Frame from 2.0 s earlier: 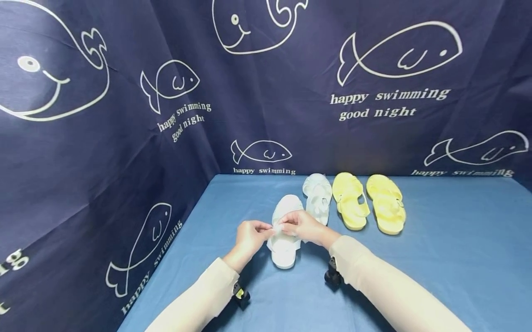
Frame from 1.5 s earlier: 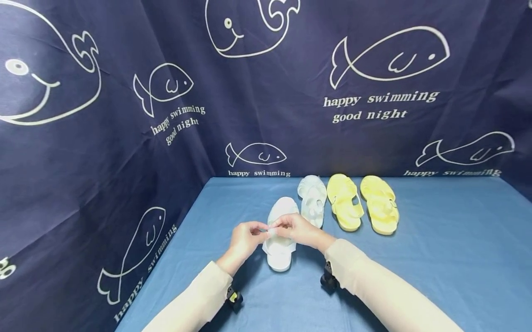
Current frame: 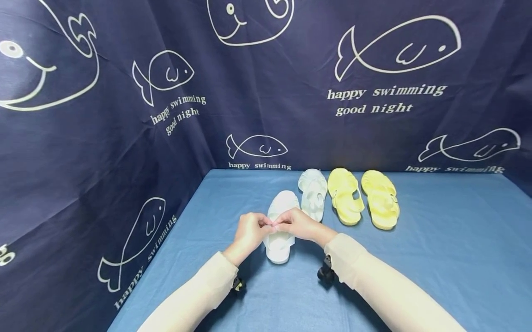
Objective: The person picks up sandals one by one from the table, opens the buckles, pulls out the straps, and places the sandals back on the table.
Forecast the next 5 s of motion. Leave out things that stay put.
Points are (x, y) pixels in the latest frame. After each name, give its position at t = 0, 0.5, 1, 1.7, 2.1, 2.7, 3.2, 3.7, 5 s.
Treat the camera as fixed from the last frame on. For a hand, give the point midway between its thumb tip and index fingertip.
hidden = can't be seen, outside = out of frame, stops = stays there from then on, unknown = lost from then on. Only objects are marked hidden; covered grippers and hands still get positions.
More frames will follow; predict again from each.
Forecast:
left hand: (279, 228) (276, 229) (275, 228) (273, 227) (272, 228) (273, 229) (274, 230) (276, 230) (278, 242)
right hand: (278, 229) (282, 225) (282, 223) (287, 213) (291, 198) (287, 195) (283, 199) (285, 194) (297, 207)

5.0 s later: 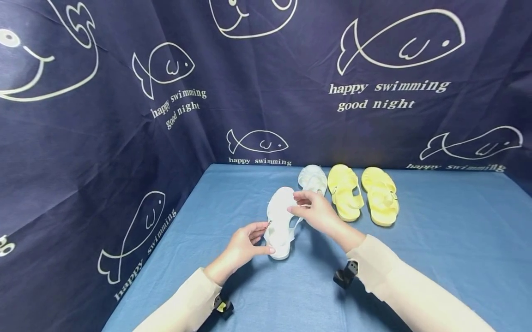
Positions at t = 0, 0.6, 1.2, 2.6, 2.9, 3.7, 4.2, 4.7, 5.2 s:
white sandal: (281, 223) (281, 223) (281, 223) (280, 215) (280, 211) (280, 200) (280, 196) (281, 193) (281, 190)
left hand: (278, 237) (275, 240) (275, 240) (275, 232) (274, 228) (275, 213) (275, 209) (275, 205) (276, 202)
right hand: (296, 202) (301, 224) (291, 236) (290, 227) (283, 224) (287, 209) (288, 204) (289, 200) (289, 196)

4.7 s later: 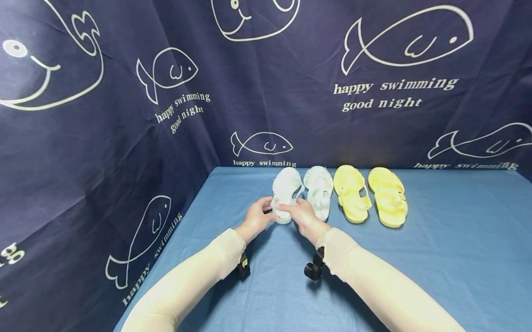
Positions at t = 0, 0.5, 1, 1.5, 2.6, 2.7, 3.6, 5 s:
left hand: (280, 207) (281, 205) (281, 205) (280, 202) (302, 183) (305, 184) (318, 191) (316, 201)
right hand: (294, 202) (295, 198) (294, 197) (296, 194) (312, 179) (315, 179) (335, 189) (330, 200)

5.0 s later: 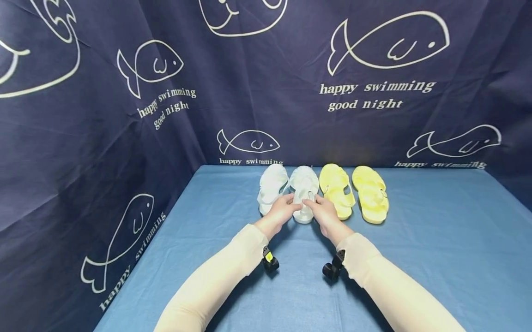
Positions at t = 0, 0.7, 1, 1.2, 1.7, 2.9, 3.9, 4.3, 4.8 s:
white sandal: (304, 194) (304, 199) (304, 202) (304, 204) (304, 210) (305, 218) stops
left hand: (303, 199) (303, 206) (303, 209) (303, 212) (303, 219) (304, 229) (302, 227) (301, 222) (313, 209)
right hand: (316, 197) (316, 203) (315, 206) (316, 208) (316, 214) (318, 224) (319, 227) (322, 228) (328, 234)

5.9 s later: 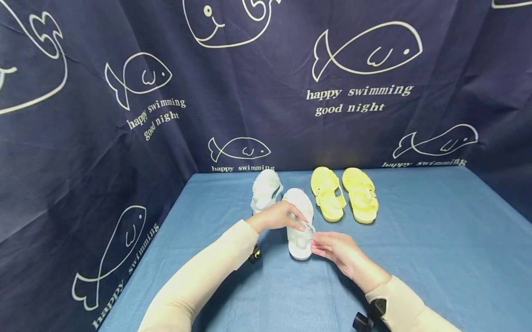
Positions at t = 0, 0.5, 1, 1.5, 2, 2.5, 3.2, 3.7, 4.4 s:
right hand: (319, 238) (319, 237) (317, 235) (315, 234) (316, 232) (322, 226) stops

